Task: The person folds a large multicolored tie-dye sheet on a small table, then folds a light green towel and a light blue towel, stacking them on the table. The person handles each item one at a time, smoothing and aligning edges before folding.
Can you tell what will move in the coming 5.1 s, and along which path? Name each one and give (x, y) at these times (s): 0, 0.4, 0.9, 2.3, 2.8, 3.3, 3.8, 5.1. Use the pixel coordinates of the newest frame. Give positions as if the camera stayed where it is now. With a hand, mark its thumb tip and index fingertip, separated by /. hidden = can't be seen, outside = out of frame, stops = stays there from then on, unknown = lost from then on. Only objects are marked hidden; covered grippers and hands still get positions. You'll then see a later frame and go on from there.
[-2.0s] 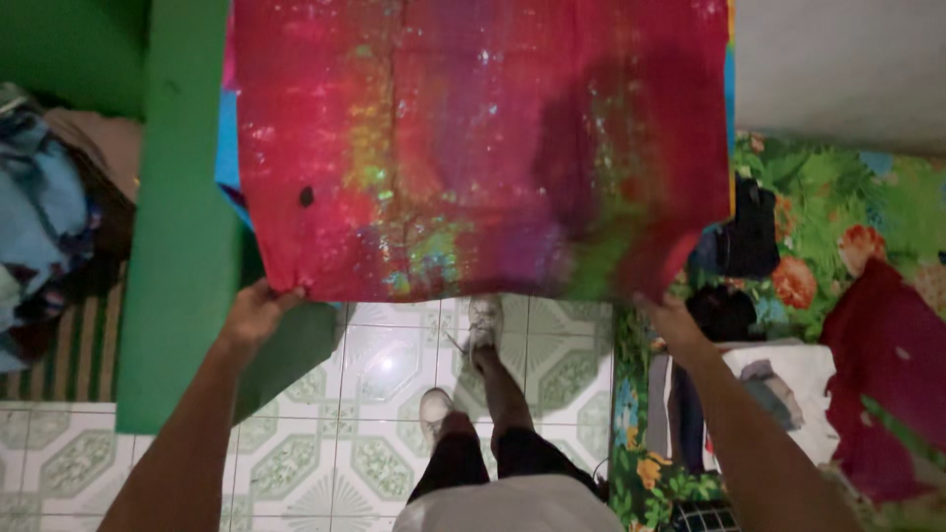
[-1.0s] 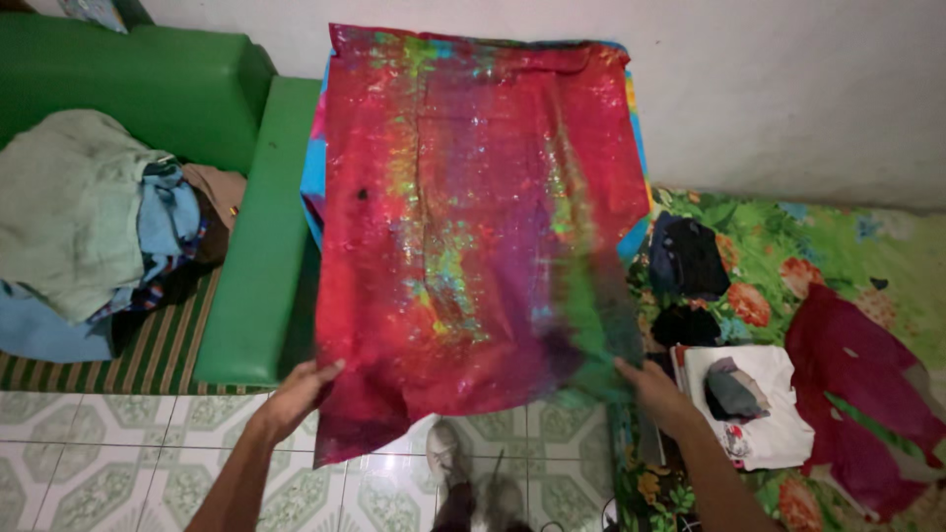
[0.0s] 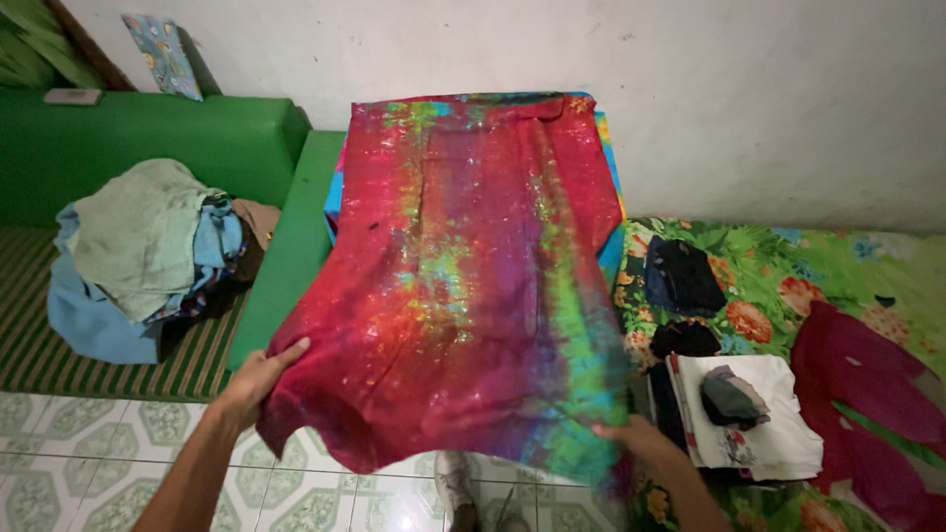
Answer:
red multicolored tie-dye sheet: (461, 281) (461, 284) (468, 276) (496, 195) (499, 205) (498, 217) (492, 239) (505, 217)
left hand: (301, 346)/(309, 359) (329, 358)/(328, 365) (320, 325)/(326, 333) (466, 207)/(460, 212) (449, 207)/(444, 208) (443, 212)/(437, 210) (384, 227)/(384, 224) (545, 326)/(537, 321)
right hand: (597, 428)/(614, 428) (539, 422)/(546, 394) (571, 394)/(565, 381) (601, 300)/(597, 298) (598, 316)/(589, 315) (570, 311)/(564, 311) (574, 316)/(570, 322) (571, 298)/(554, 302)

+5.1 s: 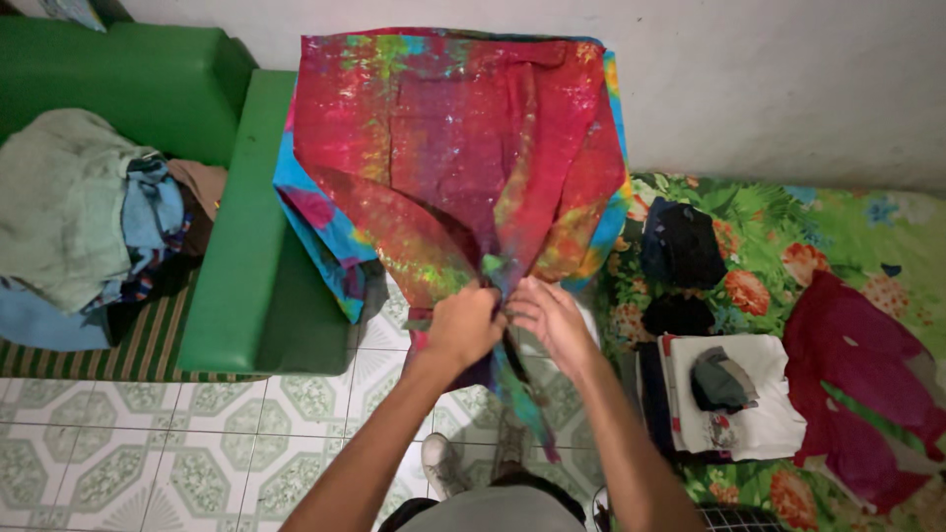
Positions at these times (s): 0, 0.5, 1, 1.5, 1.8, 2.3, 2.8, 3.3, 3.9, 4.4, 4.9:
red multicolored tie-dye sheet: (458, 185) (474, 177) (476, 182) (458, 172) (458, 183) (449, 198) (449, 205) (453, 193) (449, 188) (446, 190) (447, 266)
left hand: (503, 315)/(494, 307) (519, 276)/(505, 281) (514, 259)/(503, 274) (513, 236)/(506, 255) (479, 243)/(473, 243) (486, 337)/(471, 329) (445, 295)/(422, 288) (495, 337)/(486, 330) (484, 349)/(482, 341) (484, 339)/(501, 315) (286, 305)/(293, 280)
right hand: (534, 282)/(515, 284) (508, 357)/(509, 351) (531, 325)/(530, 315) (481, 327)/(499, 314) (515, 315)/(522, 324) (526, 281)/(525, 301) (565, 350)/(556, 322) (513, 328)/(524, 304) (512, 321)/(519, 300) (499, 327)/(514, 303) (714, 341)/(724, 296)

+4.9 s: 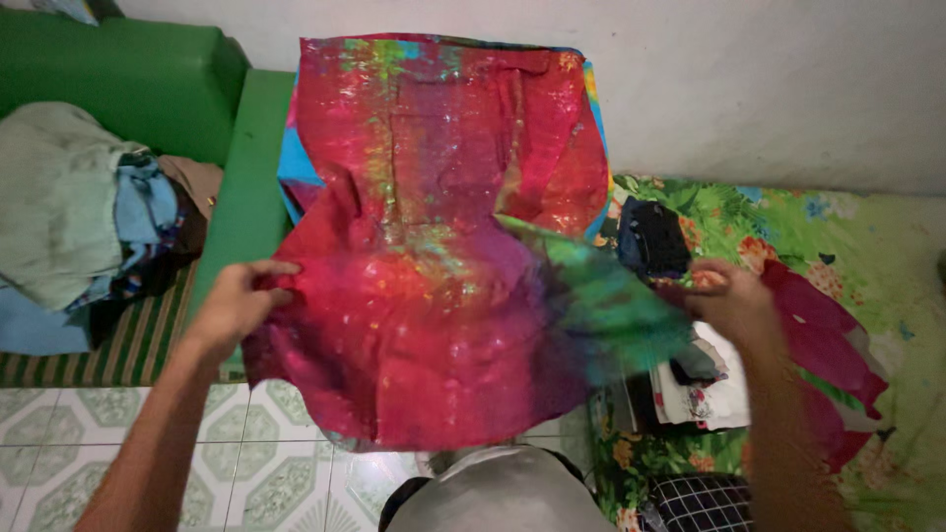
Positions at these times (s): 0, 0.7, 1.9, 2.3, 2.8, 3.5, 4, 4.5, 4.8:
red multicolored tie-dye sheet: (451, 251) (441, 289) (431, 304) (426, 303) (424, 302) (437, 302) (430, 301) (436, 266) (427, 285)
left hand: (292, 294)/(297, 270) (216, 425)/(219, 437) (183, 424)/(181, 406) (197, 425)/(199, 408) (194, 435)/(192, 415) (175, 440)/(170, 419) (180, 419)/(196, 437) (101, 390)/(128, 384) (133, 412)/(150, 425)
right hand: (692, 309)/(697, 271) (723, 424)/(709, 419) (669, 454)/(658, 444) (626, 453)/(642, 471) (628, 442)/(635, 435) (689, 467)/(696, 467) (648, 455)/(642, 442) (692, 389)/(680, 385) (664, 406)/(651, 402)

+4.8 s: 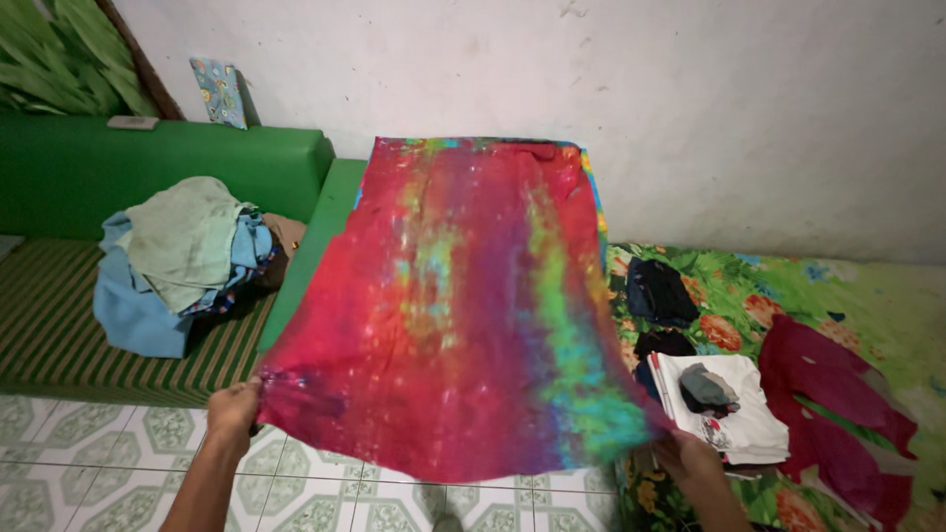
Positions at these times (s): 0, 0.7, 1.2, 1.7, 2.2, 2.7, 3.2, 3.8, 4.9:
red multicolored tie-dye sheet: (470, 303) (459, 332) (452, 282) (463, 218) (472, 211) (478, 227) (484, 242) (486, 242) (472, 227)
left hand: (256, 379)/(263, 392) (295, 393)/(289, 409) (246, 297)/(260, 311) (276, 193)/(291, 189) (346, 156)/(359, 152) (359, 206)/(358, 212) (366, 276)/(352, 281) (361, 279)/(355, 288) (335, 256)/(340, 258)
right hand: (671, 423)/(660, 421) (618, 473)/(620, 488) (713, 355)/(699, 360) (701, 245)/(700, 242) (637, 173)/(628, 168) (606, 211)/(604, 219) (602, 314)/(611, 307) (606, 298)/(609, 306) (623, 278)/(616, 279)

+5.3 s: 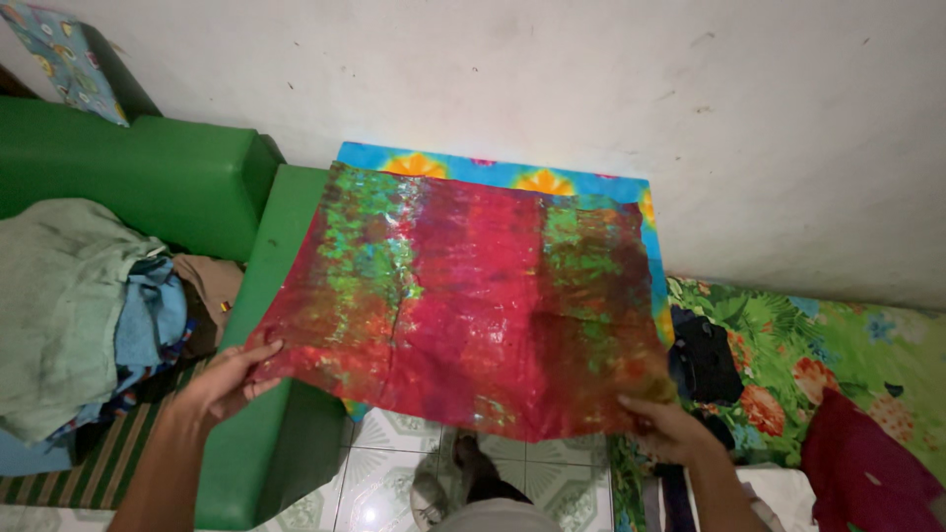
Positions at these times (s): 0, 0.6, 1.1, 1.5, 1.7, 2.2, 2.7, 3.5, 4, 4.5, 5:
red multicolored tie-dye sheet: (473, 303) (492, 127) (495, 158) (483, 255) (481, 261) (481, 269) (480, 273) (482, 205) (481, 192) (493, 210) (503, 225)
left hand: (277, 344)/(283, 340) (259, 79)/(268, 72) (271, 175)/(286, 162) (307, 306)/(308, 298) (296, 314)/(298, 305) (290, 325)/(296, 320) (303, 340)/(307, 342) (311, 134)/(321, 139) (476, 195)/(474, 171) (405, 226)/(405, 195) (346, 230)/(336, 246)
right hand: (629, 393)/(622, 390) (741, 124)/(722, 114) (708, 237)/(695, 221) (641, 344)/(636, 338) (651, 358)/(651, 349) (656, 366)/(653, 355) (639, 373)/(635, 365) (673, 203)/(655, 204) (486, 194)/(498, 170) (553, 231)/(565, 204) (657, 250)/(682, 248)

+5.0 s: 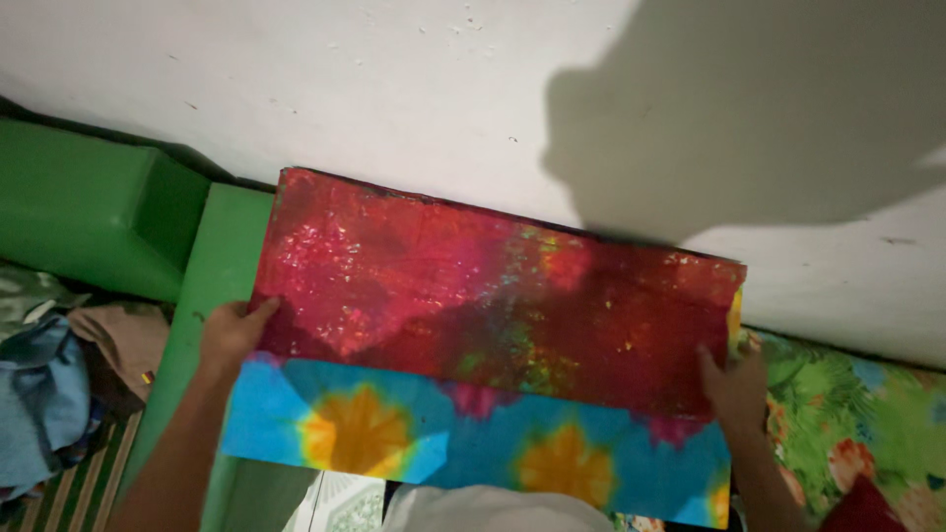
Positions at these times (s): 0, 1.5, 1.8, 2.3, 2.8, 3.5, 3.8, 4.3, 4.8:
red multicolored tie-dye sheet: (495, 300) (473, 369) (471, 353) (482, 345) (482, 354) (484, 340) (484, 346) stops
left hand: (276, 300)/(266, 313) (316, 387)/(262, 364) (470, 344)/(471, 293) (354, 272)/(337, 222) (342, 343)/(334, 295) (419, 357)/(396, 314) (508, 369)/(491, 315) (504, 378)/(485, 321) (492, 387)/(481, 329)
right hand: (701, 349)/(733, 337) (638, 430)/(688, 416) (465, 355)/(480, 307) (679, 331)/(710, 295) (563, 377)/(575, 337) (670, 420)/(705, 399) (564, 379)/(579, 334) (672, 331)/(707, 302) (668, 434)/(712, 437)

